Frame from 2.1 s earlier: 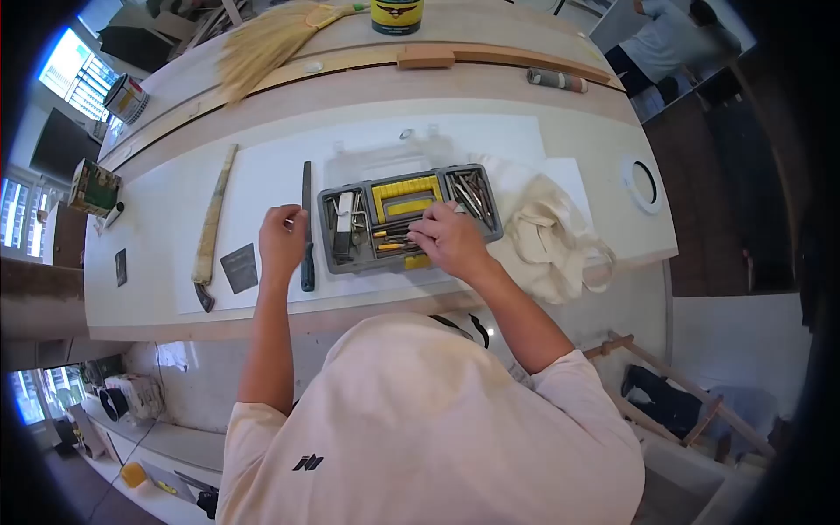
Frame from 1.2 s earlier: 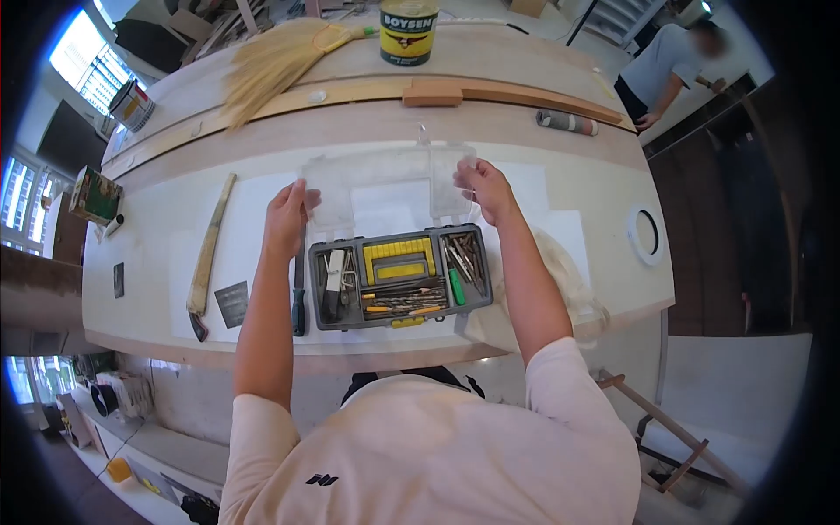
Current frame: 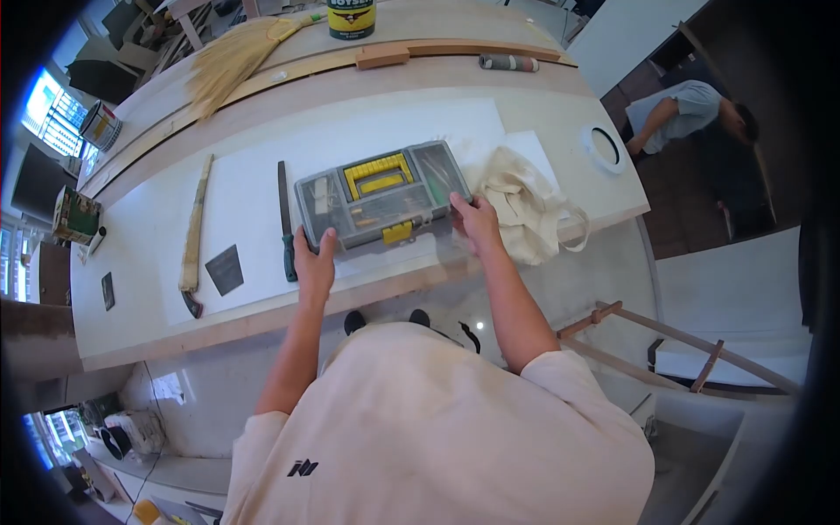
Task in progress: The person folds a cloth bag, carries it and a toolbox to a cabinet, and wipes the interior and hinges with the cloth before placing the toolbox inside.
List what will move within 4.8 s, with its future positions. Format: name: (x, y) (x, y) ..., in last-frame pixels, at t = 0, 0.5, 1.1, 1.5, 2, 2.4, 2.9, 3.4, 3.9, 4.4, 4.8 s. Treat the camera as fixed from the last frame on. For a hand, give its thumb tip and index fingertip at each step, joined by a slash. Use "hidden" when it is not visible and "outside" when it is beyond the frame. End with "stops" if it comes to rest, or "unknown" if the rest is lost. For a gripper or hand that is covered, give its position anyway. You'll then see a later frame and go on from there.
cream Coca-Cola cloth tote bag: (521, 206) (521, 206) (521, 206) (521, 206) (521, 206) (511, 202) (581, 157) (601, 138) (500, 173) (539, 192) (597, 328)
hand saw in tan sheath with striped handle: (194, 234) (194, 234) (194, 234) (194, 234) (198, 230) (202, 197) (192, 236) stops
left hand: (331, 235)/(308, 229) (316, 238)/(314, 243) (299, 244)/(294, 245) (229, 270)/(203, 275) (200, 270)/(180, 260) (213, 221)/(202, 205) (550, 213)/(552, 155) (521, 181)/(517, 172) (468, 230)/(462, 228) (517, 240)/(505, 226) (515, 478)/(477, 469)
right hand: (453, 194)/(455, 202) (421, 231)/(420, 230) (457, 193)/(452, 204) (471, 212)/(467, 220) (516, 255)/(526, 252) (533, 235)/(547, 222) (624, 125)/(615, 124) (659, 44)/(654, 37) (575, 186)/(572, 183) (595, 222)/(596, 217) (696, 274)/(697, 248)

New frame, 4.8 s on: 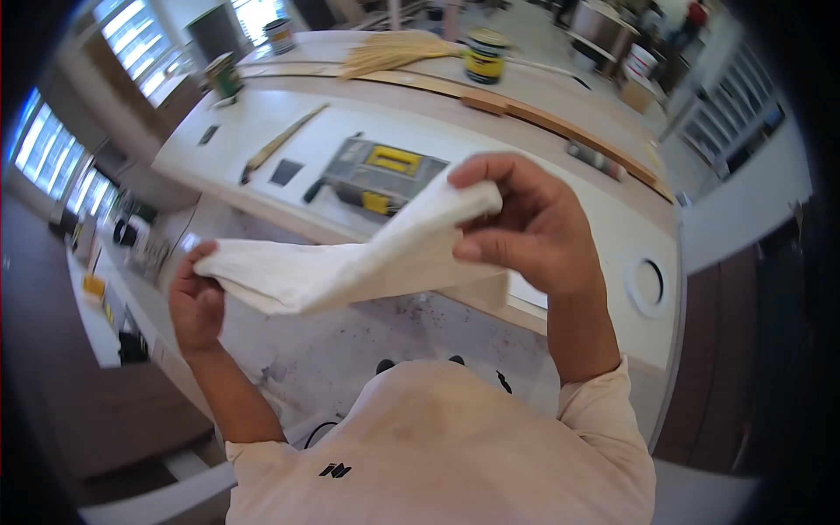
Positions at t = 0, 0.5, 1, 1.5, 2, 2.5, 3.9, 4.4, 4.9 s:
cream Coca-Cola cloth tote bag: (361, 266) (190, 290) (249, 330) (253, 256) (234, 201) (445, 219) (471, 241) (510, 249) (518, 273)
left hand: (210, 278)/(208, 240) (144, 324)/(142, 321) (177, 343)/(176, 341) (236, 316)/(223, 305) (271, 323)/(291, 316) (289, 211)/(331, 198) (424, 225)/(426, 196) (510, 290)/(518, 280) (505, 220)/(503, 204)
right hand: (462, 237)/(461, 187) (221, 229)/(218, 223) (276, 251)/(268, 251) (219, 281)/(224, 278) (197, 161)/(198, 166) (532, 237)/(533, 210) (459, 257)/(470, 234) (488, 297)/(486, 301) (534, 321)/(537, 321)

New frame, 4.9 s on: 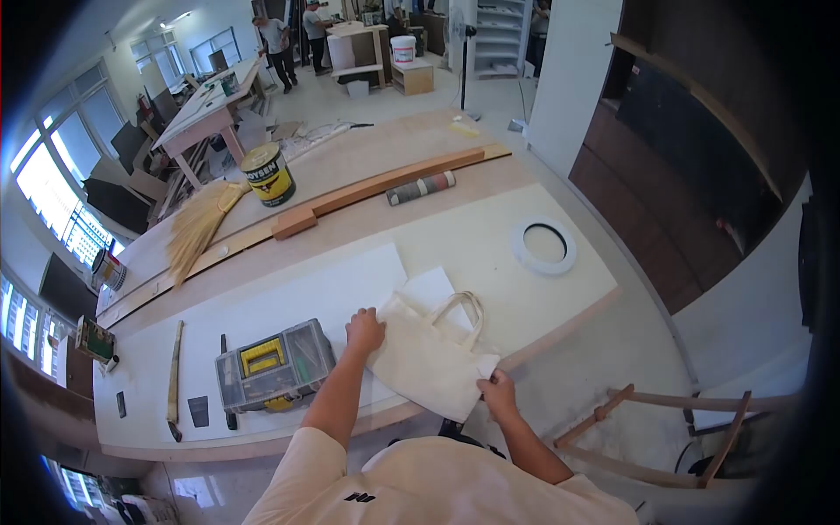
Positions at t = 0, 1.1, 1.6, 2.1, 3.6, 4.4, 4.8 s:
cream Coca-Cola cloth tote bag: (430, 360) (442, 364) (444, 366) (444, 352) (428, 339) (424, 357) (409, 338)
left hand: (384, 327)/(373, 312) (374, 384)/(378, 362) (416, 365)/(416, 347) (414, 315)/(398, 318) (427, 333)/(423, 312) (419, 393)/(417, 376) (402, 369)/(399, 368)
right hand: (477, 381)/(480, 376) (477, 400)/(471, 375) (472, 372)/(471, 362) (487, 329)/(493, 326) (481, 328)/(469, 326) (469, 345)/(451, 345) (440, 336)/(440, 338)

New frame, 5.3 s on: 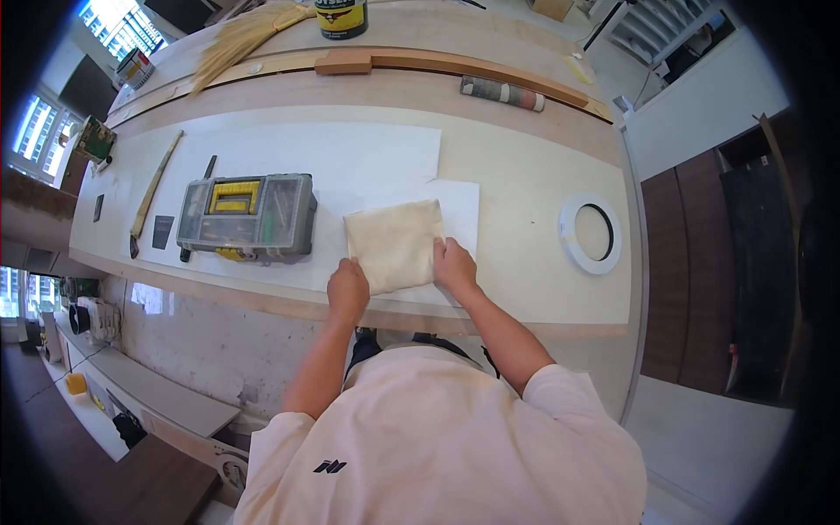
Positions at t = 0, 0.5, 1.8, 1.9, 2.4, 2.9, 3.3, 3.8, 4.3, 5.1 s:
cream Coca-Cola cloth tote bag: (395, 245) (389, 254) (396, 266) (395, 274) (390, 273) (391, 264) (372, 321) (310, 348) (188, 308) (146, 274)
left hand: (357, 265)/(351, 267) (380, 243)/(367, 214) (374, 267)/(375, 255) (373, 277)/(373, 259) (352, 286)/(361, 260) (383, 319)/(365, 250) (351, 344)/(359, 285) (316, 359)/(296, 313) (190, 318)/(181, 301) (156, 278)/(153, 259)
right hand: (434, 243)/(443, 253) (394, 248)/(399, 217) (440, 271)/(424, 267) (431, 264)/(417, 258) (422, 257)/(408, 237) (423, 239)/(410, 236) (387, 332)/(413, 253) (310, 356)/(313, 298) (177, 294)/(185, 268) (139, 286)/(142, 273)

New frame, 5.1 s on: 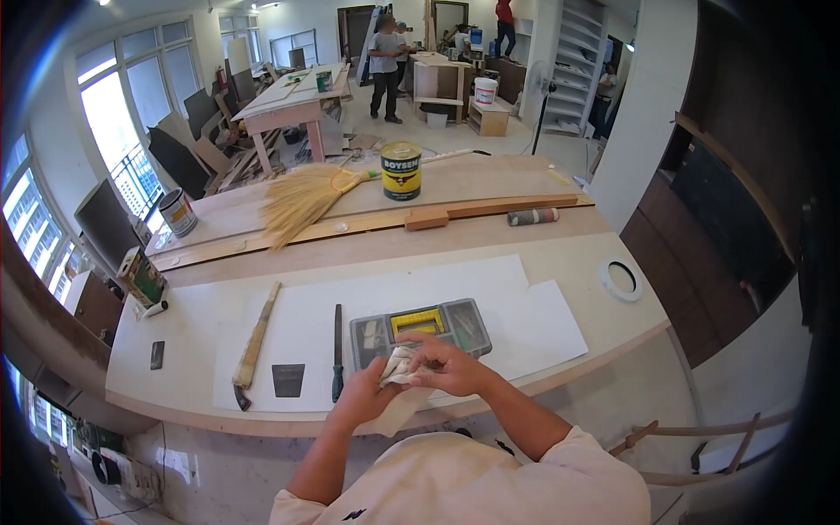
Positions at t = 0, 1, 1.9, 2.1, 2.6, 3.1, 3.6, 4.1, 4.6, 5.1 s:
cream Coca-Cola cloth tote bag: (400, 381) (386, 392) (298, 423) (309, 404) (361, 378) (348, 361) (346, 364) (355, 382) (329, 387) (227, 395)
left hand: (405, 385)/(388, 373) (385, 392)/(371, 382) (284, 411)/(293, 409) (292, 395)/(316, 389) (350, 364)/(352, 360) (335, 344)/(339, 343) (334, 348)/(339, 348) (343, 368)/(349, 366) (313, 373)/(319, 368) (212, 393)/(225, 381)
right hand: (413, 386)/(415, 372) (385, 408)/(392, 371) (409, 399)/(411, 397) (486, 351)/(477, 357) (484, 339)/(483, 345) (489, 314)/(490, 327) (486, 316)/(491, 330) (444, 372)/(442, 381) (429, 389)/(442, 382) (423, 377)/(413, 338)

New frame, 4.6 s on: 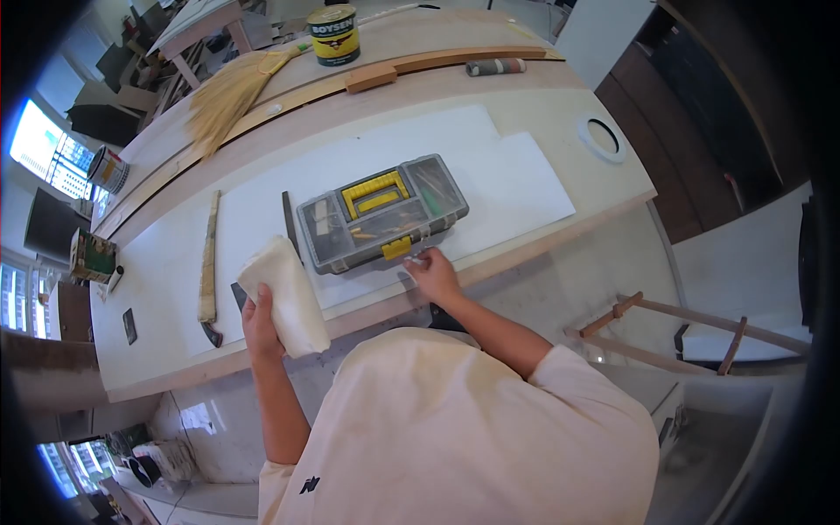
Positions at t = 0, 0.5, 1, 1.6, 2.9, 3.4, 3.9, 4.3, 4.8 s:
cream Coca-Cola cloth tote bag: (285, 297) (188, 345) (228, 342) (375, 275) hidden (512, 434) (548, 475) (564, 402) (555, 442)
hand saw in tan sheath with striped handle: (209, 268) (209, 268) (209, 268) (209, 268) hidden (361, 124) (579, 379) (577, 403) (573, 429)
left hand: (262, 286)/(270, 276) (174, 349)/(183, 329) (211, 345)/(223, 325) (377, 288)/(352, 280) unknown
right hand: (402, 270)/(417, 258) (393, 256)/(371, 212) (388, 262)/(372, 212) (374, 261)/(370, 219) unknown

